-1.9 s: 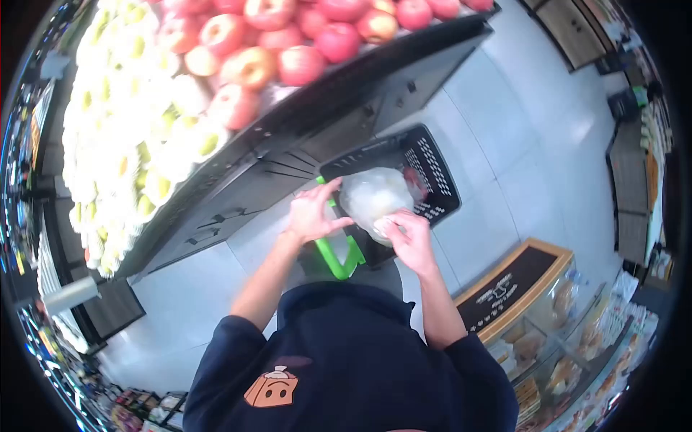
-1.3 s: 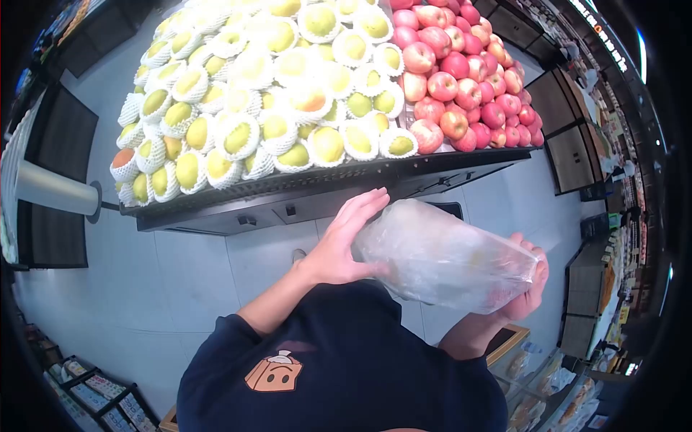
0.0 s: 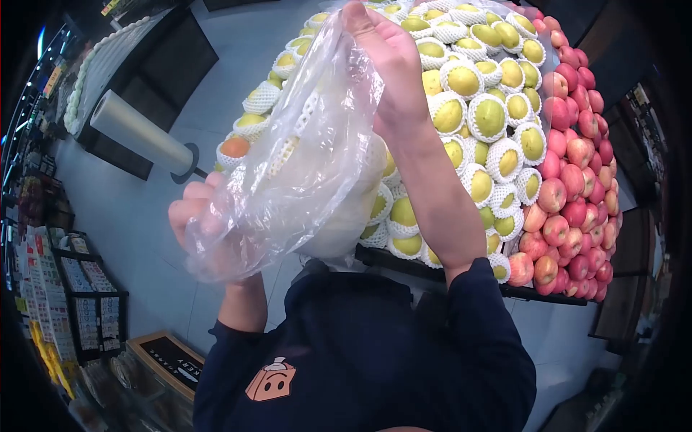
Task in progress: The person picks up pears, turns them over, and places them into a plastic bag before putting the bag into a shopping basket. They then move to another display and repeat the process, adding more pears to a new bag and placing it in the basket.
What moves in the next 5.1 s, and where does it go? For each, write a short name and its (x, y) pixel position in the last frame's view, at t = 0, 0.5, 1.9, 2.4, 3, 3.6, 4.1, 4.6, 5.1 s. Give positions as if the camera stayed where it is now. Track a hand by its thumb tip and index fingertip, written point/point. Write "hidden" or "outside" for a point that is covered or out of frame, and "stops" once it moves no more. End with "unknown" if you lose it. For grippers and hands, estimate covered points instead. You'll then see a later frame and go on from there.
clear plastic bag of pears: (303, 167) (271, 105) (358, 149) (363, 160) (354, 153) (350, 157) (392, 102) stops
yellow blushed pear in white foam net: hidden hidden (376, 145) (387, 143) (395, 138) (387, 125) (368, 112) (384, 110) (374, 133)
left hand: (238, 231)/(221, 214) (233, 149)/(227, 144) (313, 126)/(342, 92) (352, 148)/(376, 115) (349, 149)/(373, 107) (355, 138)/(365, 96) (335, 121)/(342, 71) (354, 134)/(352, 65) (314, 134)/(346, 81)
right hand: outside/(339, 21) (377, 32)/(355, 46) (386, 154)/(399, 126) (384, 150)/(399, 124) (390, 142)/(408, 103) (398, 110)/(402, 99) (359, 144)/(396, 89) (361, 126)/(417, 77) (347, 184)/(422, 79)

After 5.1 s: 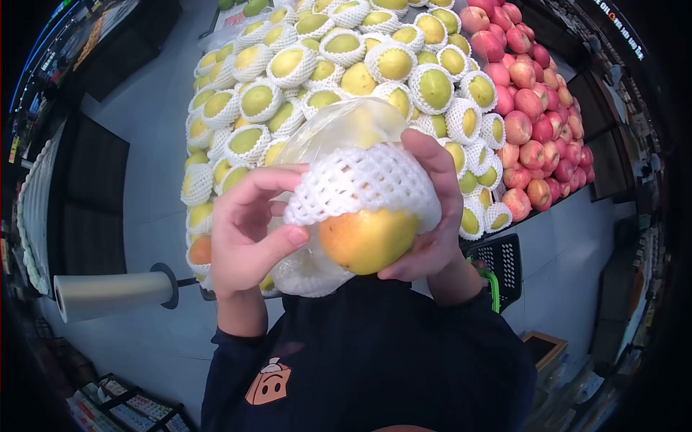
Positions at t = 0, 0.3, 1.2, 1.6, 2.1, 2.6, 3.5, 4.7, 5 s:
clear plastic bag of pears: (335, 146) (335, 146) (335, 146) (335, 146) (344, 184) (340, 195) (319, 214) (319, 233) (318, 240)
yellow blushed pear in white foam net: (365, 205) (352, 231) (312, 203) (352, 197) (439, 30) (434, 47) stops
yellow pear in white foam net: hidden hidden hidden hidden (329, 182) (329, 182) hidden (317, 194) (317, 197)
left hand: (312, 255)/(304, 163) (308, 269)/(308, 202) (328, 250)/(264, 174) (366, 252)/(305, 209) (329, 243)/(331, 218) (304, 215)/(308, 189) (306, 238)/(287, 164) (308, 226)/(291, 174) (294, 215)/(292, 199)
right hand: (376, 284)/(407, 132) (360, 286)/(375, 158) (366, 261)/(428, 139) (331, 245)/(389, 141) (428, 41)/(450, 13) (421, 33)/(436, 9) (315, 216)/(302, 150) (326, 211)/(318, 164) (337, 213)/(331, 183)

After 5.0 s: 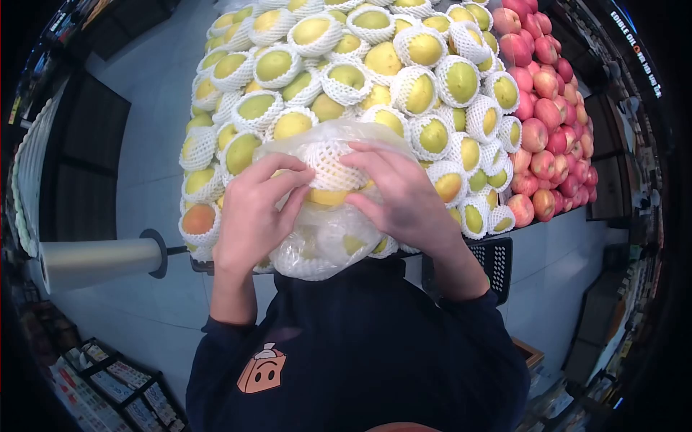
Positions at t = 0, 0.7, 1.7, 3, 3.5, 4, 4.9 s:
clear plastic bag of pears: (330, 221) (330, 221) (330, 221) (330, 221) (330, 221) (330, 221) (356, 183)
yellow pear in white foam net: (332, 175) (330, 180) (357, 197) (327, 209) (330, 195) (326, 174) (525, 59)
left hand: (305, 192)/(305, 175) (303, 182)/(307, 156) (262, 184)/(277, 172) (324, 261)/(312, 165) (329, 246)/(306, 148) (326, 210)/(303, 121) (337, 238)/(337, 194)
right hand: (353, 195)/(351, 162) (335, 209)/(333, 143) (381, 253)/(383, 125) (367, 251)/(362, 149) (375, 198)/(379, 166) (378, 161)/(368, 137) (491, 70)/(541, 39)

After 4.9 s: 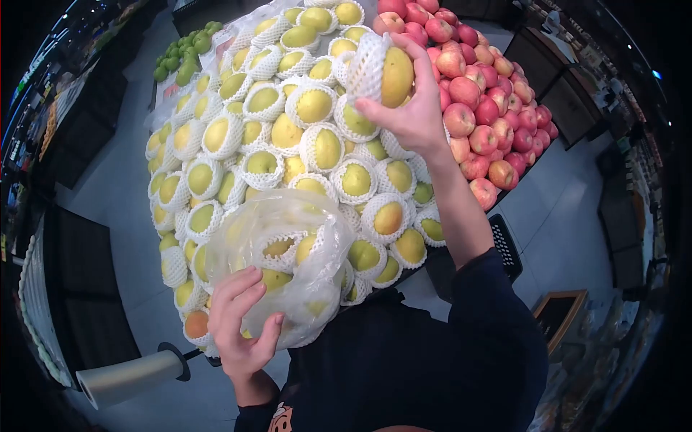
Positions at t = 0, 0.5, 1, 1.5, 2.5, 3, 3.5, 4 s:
clear plastic bag of pears: (283, 265) (283, 260) (271, 278) (276, 282) (289, 237) (295, 271) (293, 267) (275, 270)
yellow pear in white foam net: (383, 73) (390, 50) (393, 55) stops
golden pear in white foam net: (310, 248) (310, 248) (310, 248) (306, 258) (278, 293) (318, 68) (315, 41) hidden
left hand: (282, 313)/(261, 284) (277, 307)/(267, 282) (257, 281)/(262, 265) (300, 320)/(301, 306) (296, 324)/(237, 255) (289, 316)/(270, 282) (282, 312)/(279, 297) (274, 327)/(254, 272)
right hand: (357, 105)/(395, 38) (384, 71)/(391, 33) (307, 276)/(291, 280) (327, 277)/(300, 248) (305, 316)/(241, 271) (306, 102)/(315, 36) (306, 61)/(319, 23) (300, 285)/(273, 277)

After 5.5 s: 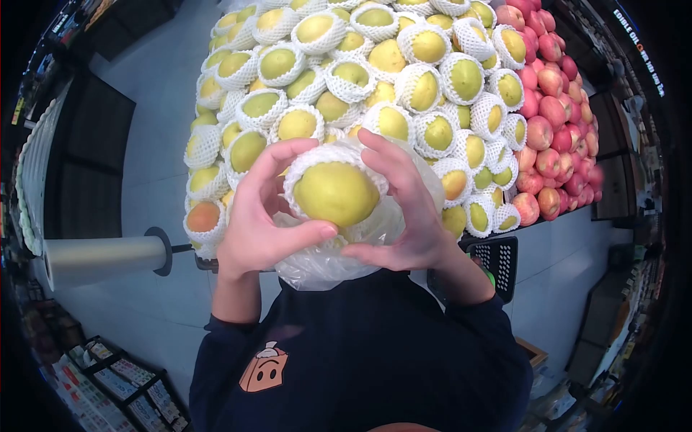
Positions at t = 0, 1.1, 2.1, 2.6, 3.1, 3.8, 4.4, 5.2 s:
clear plastic bag of pears: (351, 232) (351, 232) (351, 232) (364, 210) (367, 211) (336, 206) (341, 228) (355, 240)
green pear in white foam net: (335, 188) (329, 205) (329, 204) outside outside stops
russet-green pear in white foam net: hidden hidden hidden hidden hidden hidden (340, 185) (357, 199)
left hand: (334, 235)/(311, 132) (333, 245)/(326, 162) (355, 252)/(299, 127) (327, 246)/(334, 223) (317, 237)/(326, 222) (323, 272)/(315, 180) (321, 252)/(315, 200) (336, 239)/(355, 175)
right hand: (348, 240)/(362, 157) (361, 216)/(359, 172) (348, 231)/(317, 175) (406, 5)/outside outside (322, 241)/(324, 213) (295, 280)/(292, 261) (364, 219)/(369, 145)

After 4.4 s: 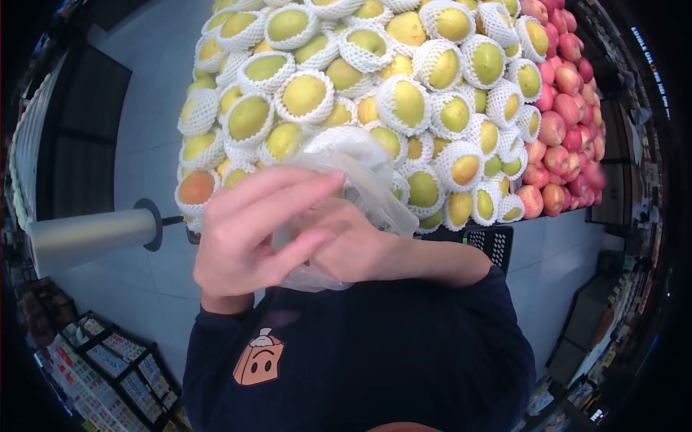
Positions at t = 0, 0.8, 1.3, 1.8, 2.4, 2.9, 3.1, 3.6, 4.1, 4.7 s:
clear plastic bag of pears: (346, 205) (364, 221) (346, 233) (346, 233) (346, 233) (346, 233) (346, 233) (368, 194) (375, 187) (339, 182)
russet-green pear in white foam net: (346, 159) (372, 177) (313, 132) (321, 153) (319, 130) (319, 162) (327, 160) outside outside outside
left hand: (333, 236)/(331, 176) (348, 221)/(382, 151) (287, 177)/(301, 95) (339, 225)/(309, 99) (344, 182)/(290, 71) (375, 218)/(305, 77) (391, 218)/(305, 60) (348, 244)/(354, 229) (341, 233)/(369, 219) (308, 202)/(312, 138)
right hand: (295, 261)/(292, 239) (388, 202)/(392, 118) (358, 217)/(382, 83) (356, 202)/(377, 103) (373, 160)/(384, 96) (374, 164)/(331, 122) (371, 159)/(349, 107) outside outside (351, 161)/(341, 133)

